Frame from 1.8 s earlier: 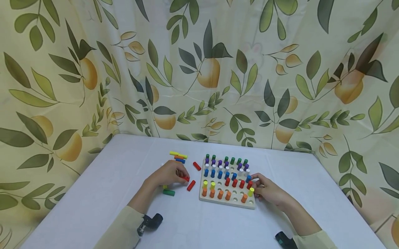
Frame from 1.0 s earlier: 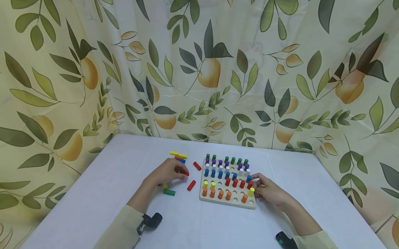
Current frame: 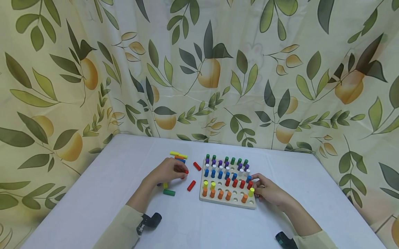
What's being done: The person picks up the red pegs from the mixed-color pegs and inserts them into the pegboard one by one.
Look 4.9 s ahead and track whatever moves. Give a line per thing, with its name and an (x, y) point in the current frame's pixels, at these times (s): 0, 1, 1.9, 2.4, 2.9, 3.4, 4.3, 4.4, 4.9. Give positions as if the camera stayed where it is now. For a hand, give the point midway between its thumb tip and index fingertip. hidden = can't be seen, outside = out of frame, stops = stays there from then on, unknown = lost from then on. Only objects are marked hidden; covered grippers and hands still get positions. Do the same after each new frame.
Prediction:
red wooden peg: (186, 172) (186, 170) (189, 170) (191, 170) (192, 171) (194, 171) (199, 169) stops
left hand: (195, 174) (195, 173) (198, 172) (200, 173) (201, 173) (202, 172) (206, 171) stops

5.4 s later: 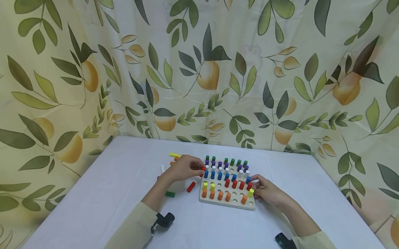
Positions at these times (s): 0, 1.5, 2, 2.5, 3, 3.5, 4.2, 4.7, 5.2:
red wooden peg: (204, 169) (211, 169) (213, 170) (215, 171) (218, 171) (220, 173) (223, 175) stops
left hand: (211, 170) (219, 171) (222, 171) (223, 172) (226, 174) (228, 175) stops

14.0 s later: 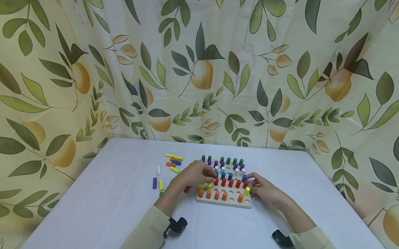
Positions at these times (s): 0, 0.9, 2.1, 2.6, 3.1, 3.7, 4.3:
left hand: (222, 180) (219, 177) (210, 176) (202, 174) (200, 173) (198, 169) (201, 167)

